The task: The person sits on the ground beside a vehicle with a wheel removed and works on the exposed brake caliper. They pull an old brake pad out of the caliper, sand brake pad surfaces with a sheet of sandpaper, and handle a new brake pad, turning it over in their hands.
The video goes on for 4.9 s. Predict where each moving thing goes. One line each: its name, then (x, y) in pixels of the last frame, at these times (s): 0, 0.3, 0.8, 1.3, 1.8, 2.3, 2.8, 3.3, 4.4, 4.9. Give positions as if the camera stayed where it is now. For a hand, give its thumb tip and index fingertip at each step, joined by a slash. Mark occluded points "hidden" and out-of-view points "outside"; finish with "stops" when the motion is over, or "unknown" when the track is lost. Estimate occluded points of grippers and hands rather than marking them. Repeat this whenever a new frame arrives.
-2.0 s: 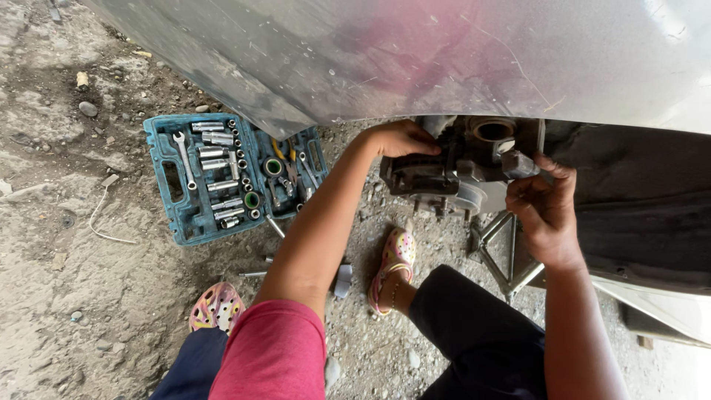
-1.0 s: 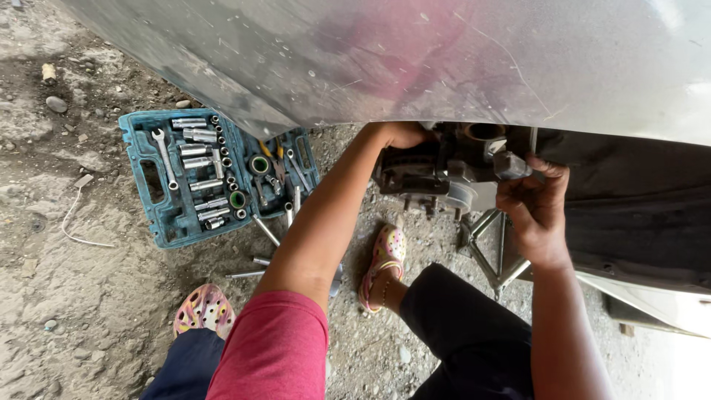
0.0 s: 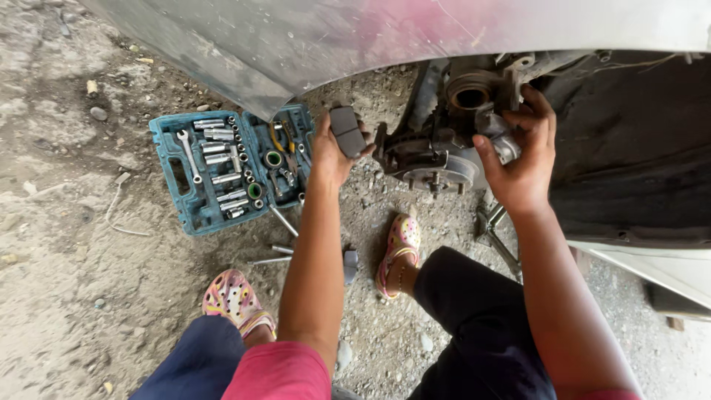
dark metal brake caliper: (483, 111) (461, 105) (428, 129) (416, 146) stops
grey grooved brake pad: (348, 131) (372, 199) (344, 216) (453, 249) (566, 317) (543, 310) (558, 350) (566, 354) (518, 303) (536, 302)
left hand: (322, 112)/(356, 117) (346, 186)/(374, 186) (314, 205)/(344, 203) (433, 214)/(463, 234) (608, 279)/(584, 307) (561, 349)/(556, 299) (564, 377)/(544, 348) (560, 370)/(542, 352) (521, 313)/(513, 310) (539, 319)/(532, 303)
right hand: (477, 137)/(510, 115) (453, 135)/(474, 113) (372, 178)/(398, 168) (529, 268)/(539, 244) (595, 307)/(577, 290) (549, 302)/(544, 292) (577, 334)/(569, 311) (583, 338)/(590, 322) (560, 318)/(558, 299) (618, 395)/(603, 318)

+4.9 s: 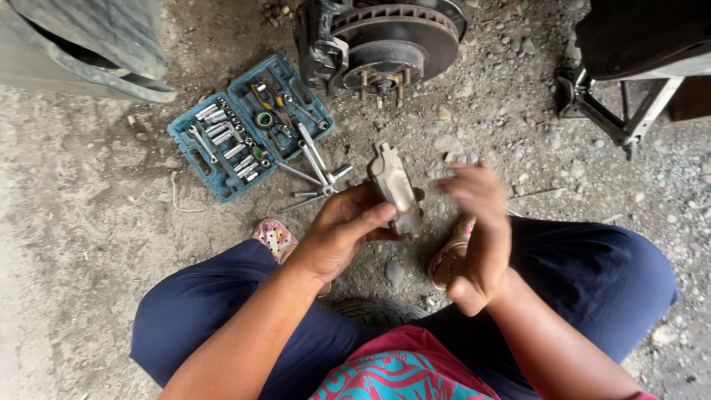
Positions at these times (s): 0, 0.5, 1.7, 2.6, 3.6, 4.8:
grey grooved brake pad: (396, 190) (385, 185) (386, 187) (390, 200) (398, 202) (412, 192)
left hand: (387, 209)/(402, 191) (384, 204)/(394, 194) (387, 215)/(393, 183) (395, 233)/(383, 177) (403, 218)/(378, 190) (365, 200)/(368, 180)
right hand: (443, 280)/(441, 189) (432, 272)/(429, 182) (415, 233)/(423, 218) (416, 236)/(424, 190) (426, 212)/(418, 203) (439, 189)/(422, 181)

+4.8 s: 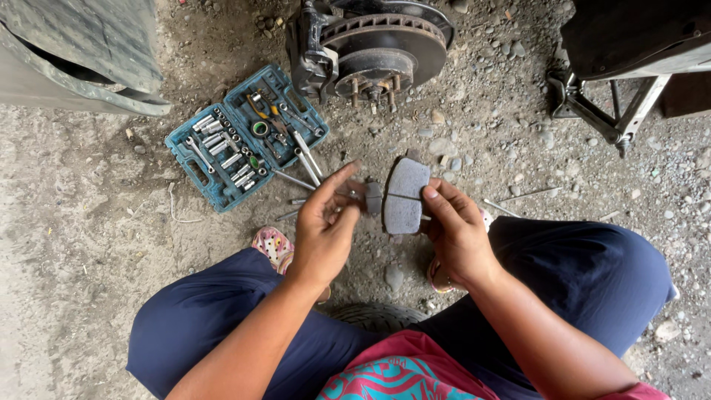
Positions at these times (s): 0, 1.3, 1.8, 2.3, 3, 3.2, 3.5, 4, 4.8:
grey grooved brake pad: (405, 196) (414, 189) (404, 184) (448, 189) (446, 193) (425, 190) (403, 218) (390, 211) hidden
red sandpaper sheet with yellow back: hidden hidden hidden hidden (364, 166) (336, 157) (346, 159) (337, 178) (366, 187)
left hand: (359, 205)/(361, 185) (132, 327)/(210, 296) unknown
right hand: (432, 192)/(415, 184) (440, 186)/(422, 178) (429, 183)/(415, 183) (480, 190)/(462, 186) (469, 185)/(451, 177) (441, 182)/(429, 180) (404, 204)/(408, 205) (392, 199)/(395, 197) (387, 161)/(380, 140)

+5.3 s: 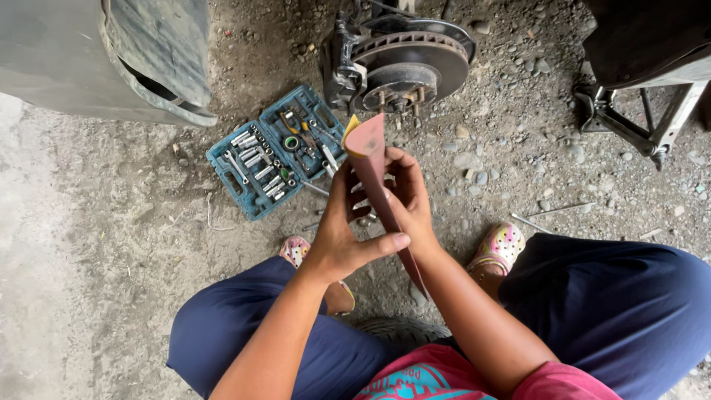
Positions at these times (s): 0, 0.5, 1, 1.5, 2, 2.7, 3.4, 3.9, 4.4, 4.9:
red sandpaper sheet with yellow back: (378, 194) (375, 195) (400, 184) (372, 209) (360, 222) (372, 229) (375, 224) (366, 222) (440, 237) (441, 231)
left hand: (401, 246)/(361, 154) (371, 207)/(276, 143) (353, 189)/(258, 129) (339, 193)/(331, 181) (347, 202)/(333, 181) (359, 211)/(351, 214) (360, 210)/(353, 214) (350, 202)/(344, 198) (417, 216)/(411, 210) (400, 220)/(396, 211)
right hand: (381, 187)/(388, 154) (450, 194)/(447, 182) (484, 146)/(484, 139) (431, 160)/(447, 137) (374, 202)/(378, 193) (373, 206)/(380, 201) (372, 205)/(377, 198) (375, 204)/(381, 195) (444, 228)/(454, 218) (438, 237)/(442, 226)

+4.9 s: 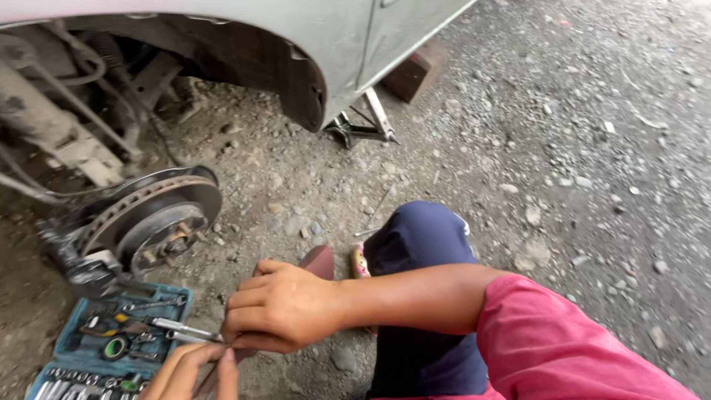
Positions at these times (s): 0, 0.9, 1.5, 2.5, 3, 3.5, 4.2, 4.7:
red sandpaper sheet with yellow back: (256, 333) (229, 342) (230, 332) (212, 342) (200, 336) (182, 329) (181, 336) (179, 339)
left hand: (225, 351)/(214, 348) (221, 367)/(212, 357) (217, 367)/(206, 360) (210, 359)/(202, 359) (201, 362)/(195, 358) (185, 358)/(176, 355) (180, 350)/(171, 351) (175, 356)/(168, 359)
right hand: (239, 350)/(236, 339) (239, 353)/(239, 342) (249, 341)/(243, 331) (236, 339)/(228, 332) (230, 337)/(222, 331) (214, 330)/(206, 322) (201, 330)/(190, 328) (204, 332)/(190, 326)

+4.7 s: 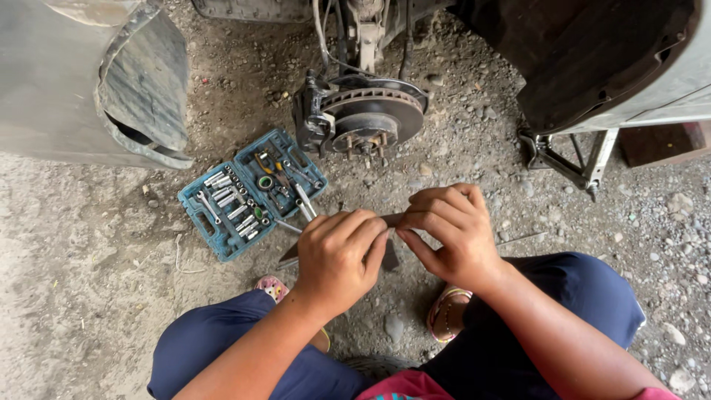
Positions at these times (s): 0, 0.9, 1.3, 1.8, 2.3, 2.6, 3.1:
red sandpaper sheet with yellow back: (391, 221) (388, 233) (387, 234) (381, 240) (379, 240) (382, 251) (378, 260)
left hand: (384, 230)/(379, 228) (381, 243)/(374, 241) (380, 240)/(373, 241) (369, 242)/(361, 241) (372, 242)/(366, 240) (371, 246)/(366, 244) (367, 251)/(361, 248)
right hand: (402, 229)/(404, 219) (402, 240)/(403, 230) (398, 241)/(402, 224) (395, 233)/(400, 221) (385, 242)/(390, 232) (389, 241)/(393, 229) (381, 245)/(383, 237)

